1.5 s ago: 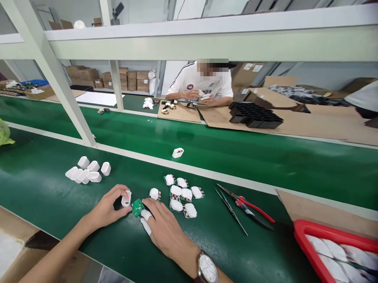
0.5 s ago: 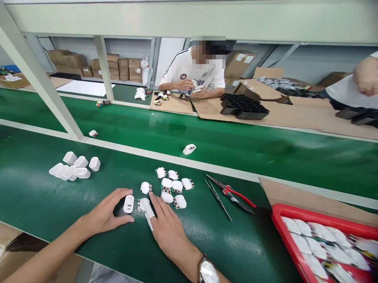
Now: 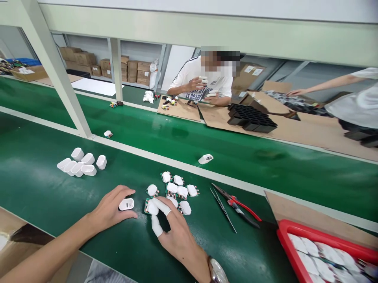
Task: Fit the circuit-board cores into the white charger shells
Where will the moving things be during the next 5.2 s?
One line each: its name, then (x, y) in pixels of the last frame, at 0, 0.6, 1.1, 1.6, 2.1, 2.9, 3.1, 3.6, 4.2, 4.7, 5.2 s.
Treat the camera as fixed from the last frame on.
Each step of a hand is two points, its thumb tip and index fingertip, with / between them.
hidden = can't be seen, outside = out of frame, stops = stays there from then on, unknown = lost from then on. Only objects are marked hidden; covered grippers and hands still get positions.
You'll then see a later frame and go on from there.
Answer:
white charger shell: (126, 204) (126, 204) (129, 208) (128, 211) (127, 209) (125, 211) (124, 210) (130, 207) (169, 152) (192, 154) (192, 154)
white-capped circuit-board core: (151, 207) (139, 211) (137, 215) (135, 214) (132, 213) (132, 212) (131, 212) (132, 209) hidden hidden hidden
white-capped circuit-board core: (108, 134) (108, 134) (108, 134) (108, 134) (108, 134) (108, 134) (108, 134) (108, 134) (108, 134) (232, 162) (187, 187)
left hand: (135, 216)/(135, 191) (132, 217)/(137, 195) (138, 217)/(136, 203) (140, 221)/(138, 204) (140, 221)/(139, 206) (139, 220)/(136, 209) (137, 220)/(138, 206) (125, 216)/(130, 217) (142, 155)/(141, 155) (187, 160)/(195, 154) (155, 178)/(157, 168)
right hand: (159, 213)/(152, 199) (148, 221)/(145, 204) (147, 226)/(143, 208) (144, 223)/(138, 204) (134, 226)/(133, 221) (136, 220)/(130, 220) (134, 219)/(129, 207) (144, 211)/(137, 200) (204, 198)/(195, 184) (203, 203)/(195, 190) (199, 197)/(191, 186)

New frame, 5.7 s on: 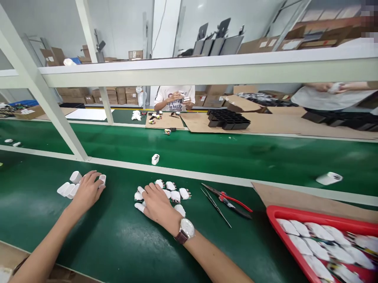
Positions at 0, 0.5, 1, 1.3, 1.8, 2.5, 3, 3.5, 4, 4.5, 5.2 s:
white charger shell: (102, 181) (121, 196) (122, 206) (121, 205) (121, 208) (125, 209) (126, 209) (125, 207) (128, 207) (138, 164) (145, 154)
white-capped circuit-board core: (139, 195) (131, 201) (133, 207) (130, 205) (125, 206) (126, 209) (128, 211) (128, 211) (131, 211) hidden hidden
left hand: (103, 185)/(103, 186) (122, 202)/(123, 197) (124, 215)/(126, 196) (124, 217)/(125, 195) (125, 216)/(129, 197) (127, 224)/(132, 202) (126, 222)/(126, 212) (126, 222)/(126, 212) (128, 220)/(131, 220) (132, 167)/(128, 168) (93, 191)/(88, 188)
right hand: (140, 203)/(144, 197) (133, 210)/(137, 206) (140, 219)/(135, 211) (141, 212)/(135, 201) (140, 217)/(132, 207) (134, 222)/(129, 215) (139, 221)/(133, 221) (137, 219)/(131, 214) (148, 206)/(143, 195) (156, 214)/(158, 205) (153, 214)/(155, 213)

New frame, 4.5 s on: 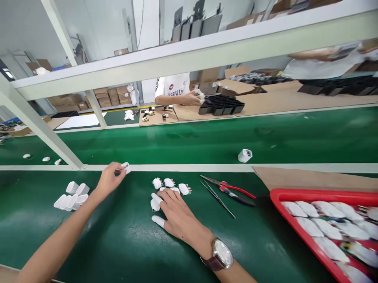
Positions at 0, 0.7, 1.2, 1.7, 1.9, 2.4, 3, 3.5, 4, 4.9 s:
white charger shell: (125, 167) (129, 157) stops
white charger shell: (83, 200) (83, 200) (127, 202) (127, 205) (124, 207) (131, 209) (131, 210) (128, 206) (134, 197) (146, 154)
white-capped circuit-board core: (155, 204) (149, 206) (146, 210) (144, 205) (144, 205) (140, 212) (138, 217) (140, 215) (140, 209) hidden
white-capped circuit-board core: (58, 162) (58, 162) (58, 162) (58, 162) (58, 162) (58, 162) (58, 162) (58, 162) (58, 162) (124, 160)
left hand: (126, 170)/(123, 171) (89, 201)/(84, 198) (134, 203)/(129, 206) (136, 219)/(135, 193) (132, 224)/(135, 199) (141, 220)/(140, 205) (143, 224)/(144, 211) (136, 220)/(138, 219) (137, 211)/(138, 213) (128, 164)/(124, 162)
right hand: (155, 215)/(156, 206) (153, 215)/(154, 215) (154, 220)/(148, 215) (151, 209)/(144, 200) (151, 210)/(144, 198) (148, 218)/(140, 210) (142, 223)/(139, 218) (144, 220)/(138, 215) (149, 216)/(142, 209) (158, 212)/(151, 210)

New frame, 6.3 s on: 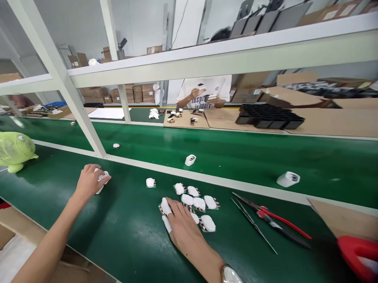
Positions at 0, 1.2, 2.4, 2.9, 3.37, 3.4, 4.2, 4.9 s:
white charger shell: (103, 177) (156, 203) (161, 207) (163, 207) (167, 203) (166, 201) (175, 175) (182, 153)
white-capped circuit-board core: (164, 207) (167, 190) (160, 199) (165, 200) (170, 199) (170, 198) hidden hidden
white-capped circuit-board core: (116, 145) (116, 145) (116, 145) (116, 145) (116, 145) (116, 145) (116, 145) (185, 211)
left hand: (109, 175)/(105, 175) (156, 215)/(160, 196) (156, 221)/(156, 210) (156, 220)/(156, 211) (157, 218)/(164, 219) (157, 217)/(164, 219) (165, 154)/(165, 151) (170, 213)/(173, 196)
right hand: (172, 216)/(163, 209) (171, 219)/(165, 211) (167, 221)/(159, 217) (167, 220)/(161, 215) (173, 215)/(169, 210) (174, 214)/(170, 209) (157, 232)/(166, 235) (184, 214)/(175, 206)

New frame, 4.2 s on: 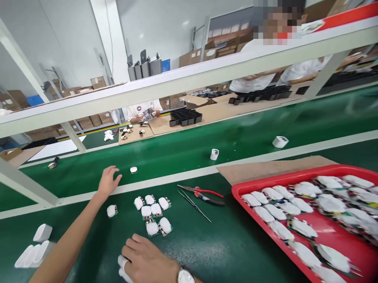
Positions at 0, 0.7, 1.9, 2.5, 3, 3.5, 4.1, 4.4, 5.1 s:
white charger shell: (146, 195) (181, 166) stops
white charger shell: (43, 252) (43, 252) (110, 234) (107, 241) (106, 242) (101, 239) (99, 242) (92, 239) (98, 231)
white-capped circuit-board core: (133, 169) (138, 231) (147, 239) (146, 246) (146, 248) (143, 251) (147, 255) (147, 254) (135, 250)
left hand: (120, 175)/(120, 172) (131, 238)/(129, 217) (116, 247)/(115, 220) (120, 246)/(120, 227) (121, 249)/(123, 230) (121, 252)/(123, 234) (120, 258)/(124, 237) (120, 256)/(125, 236) (116, 248)/(119, 251)
right hand: (123, 268)/(131, 266) (135, 232)/(127, 229) (131, 238)/(123, 230) (130, 245)/(118, 233) (132, 246)/(121, 246) (120, 255)/(115, 246) (129, 256)/(122, 261) (123, 255)/(113, 251) (129, 239)/(121, 230)

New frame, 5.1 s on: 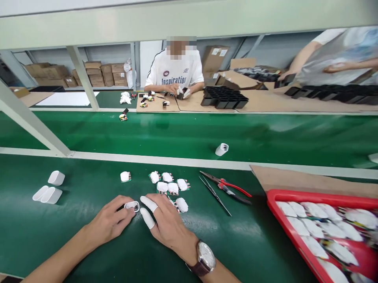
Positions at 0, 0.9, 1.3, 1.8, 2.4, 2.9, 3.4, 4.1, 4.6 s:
white charger shell: (132, 207) (113, 148) stops
white charger shell: (56, 178) (71, 180) (78, 181) (120, 202) (118, 204) (124, 209) (126, 210) (125, 215) (123, 214)
white-capped circuit-board core: (125, 177) (125, 177) (123, 179) (139, 204) (141, 202) (133, 210) (132, 210) (128, 216) (129, 214)
left hand: (131, 213)/(135, 216) (79, 171)/(71, 157) (83, 177)/(86, 170) (129, 209)/(129, 189) (130, 216)/(128, 188) (134, 213)/(131, 199) (135, 215)/(133, 201) (136, 220)/(136, 210) (137, 221)/(135, 211)
right hand: (148, 210)/(141, 200) (149, 211)/(143, 210) (123, 186)/(126, 183) (147, 211)/(141, 202) (148, 206)/(143, 195) (142, 216)/(134, 204) (140, 217)/(136, 218) (132, 222)/(124, 213) (136, 223)/(126, 220)

